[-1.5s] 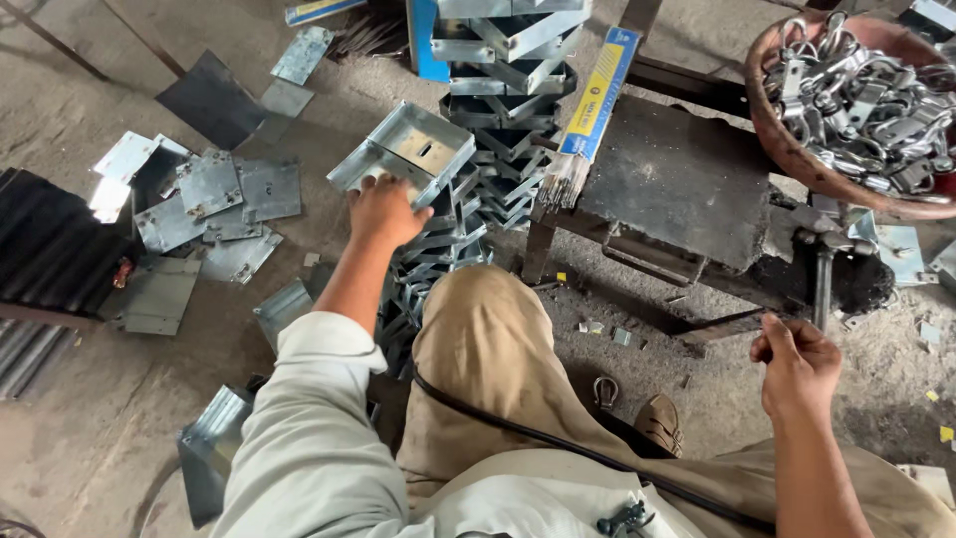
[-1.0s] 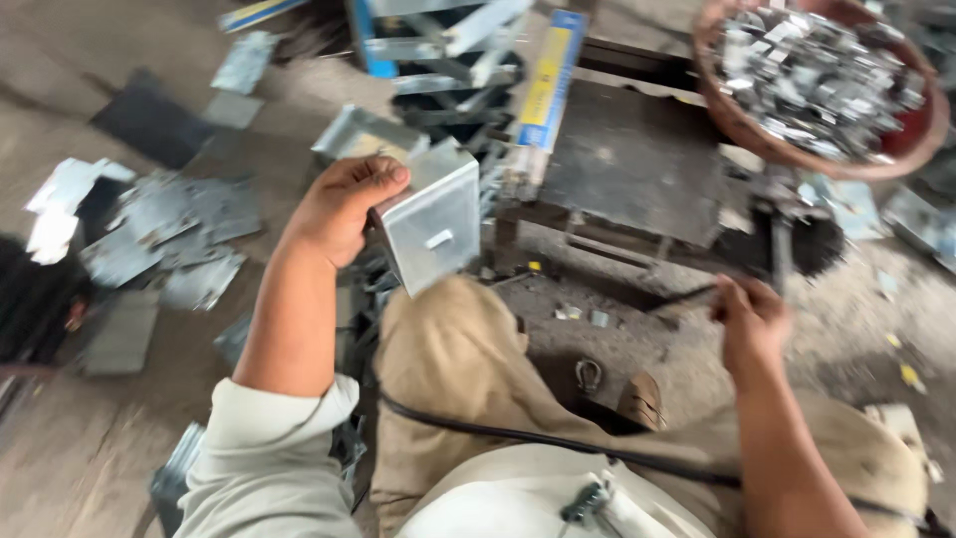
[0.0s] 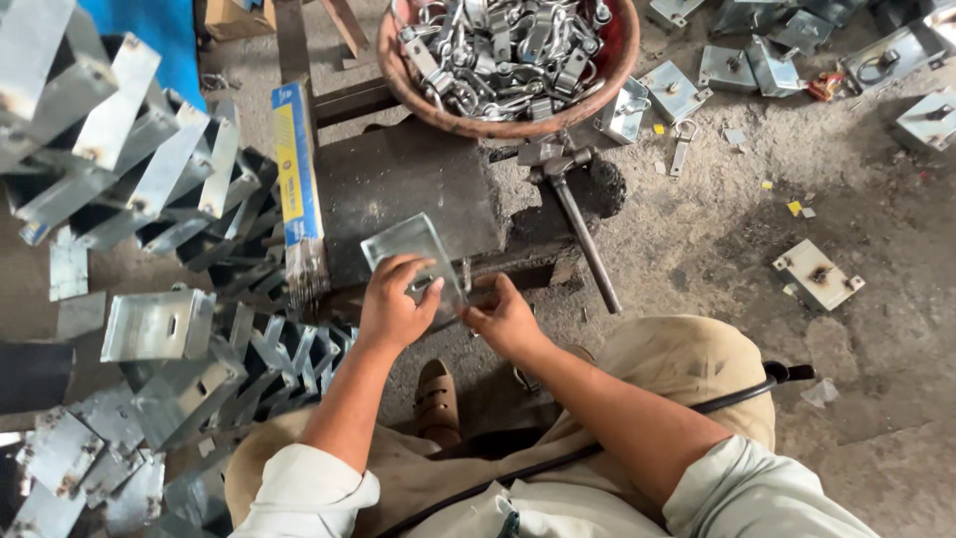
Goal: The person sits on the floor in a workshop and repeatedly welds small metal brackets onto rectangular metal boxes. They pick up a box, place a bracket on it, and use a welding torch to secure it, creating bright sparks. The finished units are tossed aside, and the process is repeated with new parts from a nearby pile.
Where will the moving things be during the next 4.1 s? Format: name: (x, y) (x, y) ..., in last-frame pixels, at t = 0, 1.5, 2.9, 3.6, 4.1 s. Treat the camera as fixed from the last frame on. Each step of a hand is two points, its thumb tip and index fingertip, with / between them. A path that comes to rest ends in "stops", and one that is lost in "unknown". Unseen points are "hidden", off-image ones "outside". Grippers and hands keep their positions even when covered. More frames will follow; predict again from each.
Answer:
slotted galvanized metal box: (411, 259) (380, 244) (380, 244) (418, 278) (401, 281)
steel ring shackle with bracket: hidden hidden (527, 76) (429, 104) (368, 258)
left hand: (438, 279)/(431, 261) (534, 82)/(513, 60) (539, 86)/(510, 58) (427, 105)/(410, 101) (339, 225)/(347, 226)
right hand: (463, 309)/(474, 288) (473, 320)/(470, 302) (472, 318)/(469, 301) (469, 317)/(468, 302) (514, 267)/(524, 246)

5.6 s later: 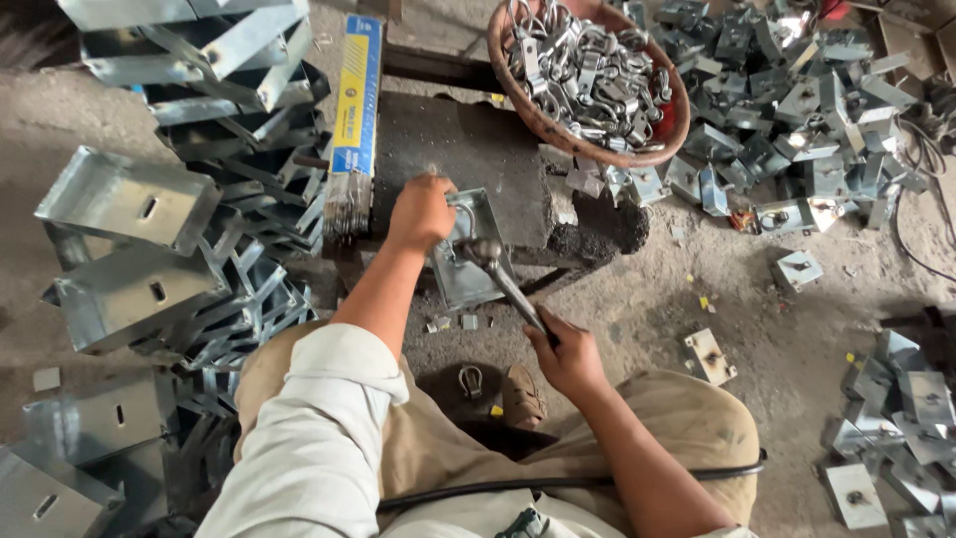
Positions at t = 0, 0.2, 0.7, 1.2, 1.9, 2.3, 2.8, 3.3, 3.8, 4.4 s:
slotted galvanized metal box: (468, 251) (473, 251) (460, 196) (467, 212) (470, 197) (469, 193) (473, 194) (473, 190) (475, 186) (465, 189)
steel ring shackle with bracket: (460, 232) (465, 231) (454, 192) (458, 196) (466, 186) (463, 180) (466, 181) (468, 178) (470, 176) hidden
metal-handled hammer: (508, 285) (563, 259) (600, 234) (614, 233) stops
black welding electrode holder with cable: (762, 456) (762, 456) (762, 456) (762, 456) (727, 376) (738, 257) (603, 269) (594, 266) (584, 260) (576, 253)
left hand: (454, 204)/(454, 191) (456, 206)/(457, 193) (466, 257)/(461, 238) (460, 193)/(455, 184) (450, 175)/(456, 168) (447, 172)/(450, 163) (450, 174)/(451, 169) (455, 172)/(454, 167) (454, 169)/(452, 164) (439, 166)/(438, 163)
right hand: (537, 324)/(544, 304) (569, 306)/(578, 285) (601, 281)/(610, 261) (632, 300)/(645, 275) (726, 372)/(716, 362) (760, 266)/(722, 244) (569, 297)/(592, 254) (557, 302)/(583, 252) (551, 298)/(574, 250) (541, 295)/(567, 244)

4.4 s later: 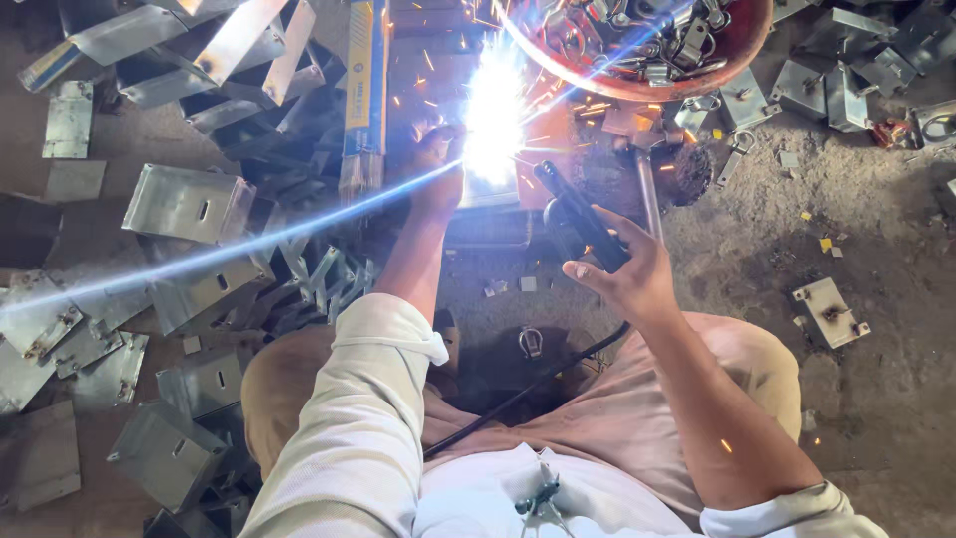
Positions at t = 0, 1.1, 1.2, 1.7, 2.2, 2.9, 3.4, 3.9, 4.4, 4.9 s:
slotted galvanized metal box: (487, 157) (488, 154) (493, 158) (490, 169) (484, 178) (498, 187) (507, 177) (519, 167) stops
steel ring shackle with bracket: hidden (482, 141) (484, 144) (486, 153) (482, 155) (496, 180) (505, 172) hidden hidden hidden
black welding electrode holder with cable: (583, 221) (658, 196) (663, 196) (660, 212) (701, 221) (649, 250) (628, 231) stops
left hand: (463, 136)/(462, 132) (469, 137)/(462, 128) (464, 138)/(454, 125) (534, 216)/(452, 181) (424, 225)/(506, 208) (434, 239)/(424, 144) (443, 232)/(426, 143) (448, 225)/(434, 139) stops
right hand: (566, 268)/(597, 206) (671, 217)/(648, 179) (674, 210)/(652, 178) (656, 212)/(644, 179) (694, 231)/(682, 189) (620, 267)/(644, 227) (599, 261)/(620, 220) stops

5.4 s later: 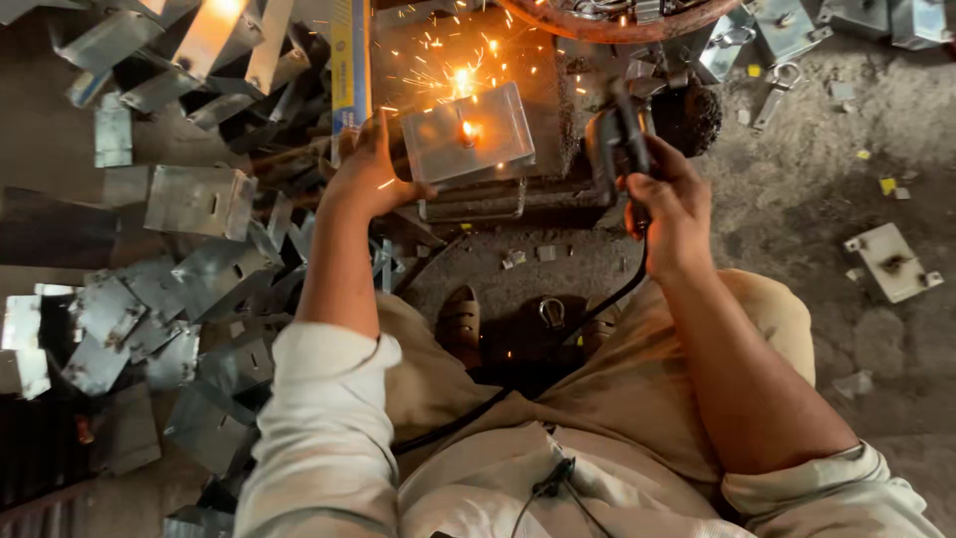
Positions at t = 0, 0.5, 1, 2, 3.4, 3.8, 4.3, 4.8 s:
black welding electrode holder with cable: (624, 149) (570, 224) (618, 271) (640, 241) (626, 205) (624, 205) (554, 191) (456, 207)
left hand: (432, 191)/(375, 103) (335, 136)/(326, 131) (327, 148)/(321, 146) (338, 155)/(331, 153) (348, 155)/(339, 153) (344, 155)/(335, 152) (340, 158)/(330, 156) (332, 159)/(323, 156)
right hand: (632, 181)/(641, 131) (607, 274)/(587, 196) (637, 320)/(639, 252) (664, 272)/(653, 251) (639, 215)/(640, 221) (630, 213)/(631, 213) (568, 249)/(569, 182) (493, 247)/(466, 219)

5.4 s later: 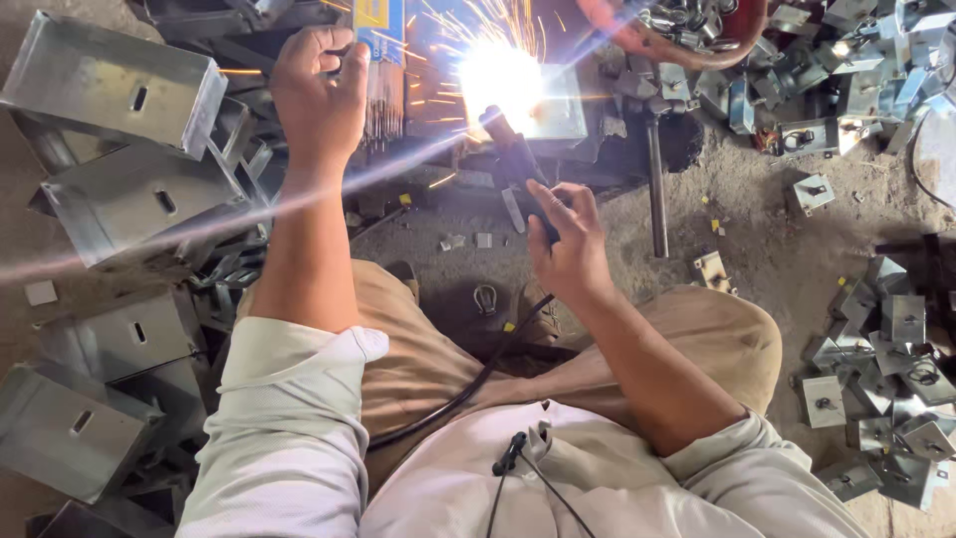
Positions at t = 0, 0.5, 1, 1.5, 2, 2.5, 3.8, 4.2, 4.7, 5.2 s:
slotted galvanized metal box: (523, 102) (523, 102) (523, 102) (523, 102) (523, 102) (546, 73) hidden hidden hidden hidden
slotted galvanized metal box: (112, 85) (112, 85) (112, 85) (112, 85) (112, 85) (112, 85) (112, 85) (112, 85) (146, 26) (563, 144)
steel ring shackle with bracket: (534, 93) (534, 93) (534, 93) (534, 93) (534, 93) (562, 71) hidden hidden hidden hidden
black welding electrode holder with cable: (517, 164) (514, 162) (516, 160) (578, 165) (846, 289) (699, 385) hidden hidden hidden (749, 381)
left hand: (359, 46)/(347, 37) (358, 44)/(344, 35) (355, 45)/(342, 34) (354, 39)/(342, 22) (467, 129)/(453, 18) (509, 133)/(530, 37) (368, 152)/(346, 122) (256, 100)/(236, 87) (221, 53)/(188, 26) (483, 200)/(478, 193)
right hand: (534, 219)/(531, 182) (533, 217)/(530, 179) (532, 218)/(531, 179) (573, 196)/(592, 154) (882, 315)/(806, 293) (696, 388)/(669, 387) (777, 318)/(760, 329) (682, 207)/(679, 229) (625, 196)/(627, 212) (583, 180)/(578, 192)

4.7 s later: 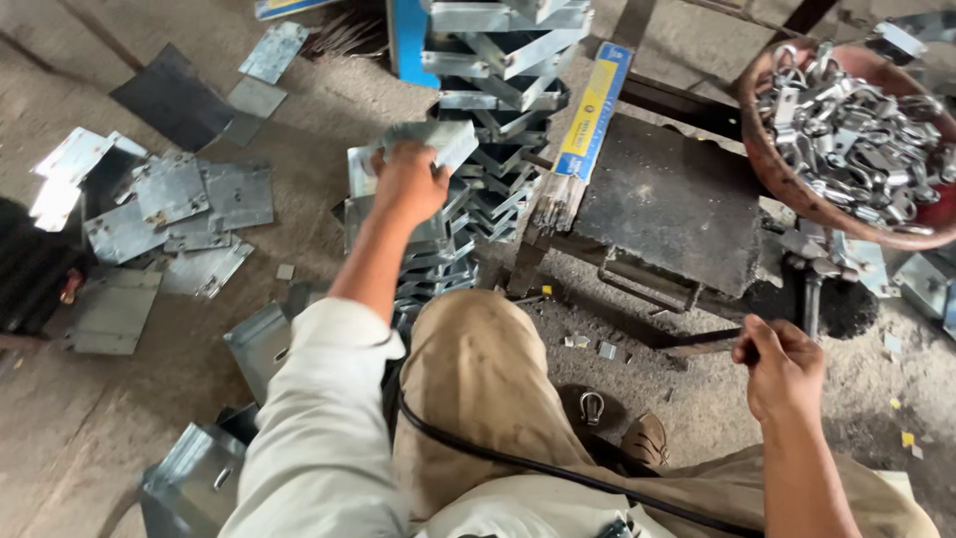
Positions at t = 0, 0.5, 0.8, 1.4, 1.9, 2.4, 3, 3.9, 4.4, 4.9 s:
slotted galvanized metal box: (415, 154) (676, 253) (683, 264) (832, 312) (832, 312) (832, 312) (664, 261) (639, 260) stops
steel ring shackle with bracket: hidden hidden hidden (776, 150) (798, 152) (683, 280) (646, 243) (644, 240) (637, 244) (633, 245)
metal-handled hammer: (811, 291) (811, 291) (811, 291) (811, 291) (811, 291) (811, 291) (784, 300) outside outside (747, 296)
left hand: (446, 171)/(433, 155) (606, 294)/(603, 288) (590, 304)/(597, 299) (825, 179)/(761, 166) (825, 166)/(795, 162) (694, 239)/(685, 256) (662, 220)/(655, 217) (656, 212)/(647, 216) (645, 220)/(634, 200) (628, 218)/(627, 209)
right hand: (754, 320)/(755, 336) (711, 298)/(705, 309) (659, 306)/(675, 295) (658, 317)/(676, 298) (692, 313)/(712, 291) (680, 320)/(687, 318) (762, 349)/(789, 328) (741, 382)/(759, 351) (838, 403)/(851, 379) (740, 357)/(760, 337)

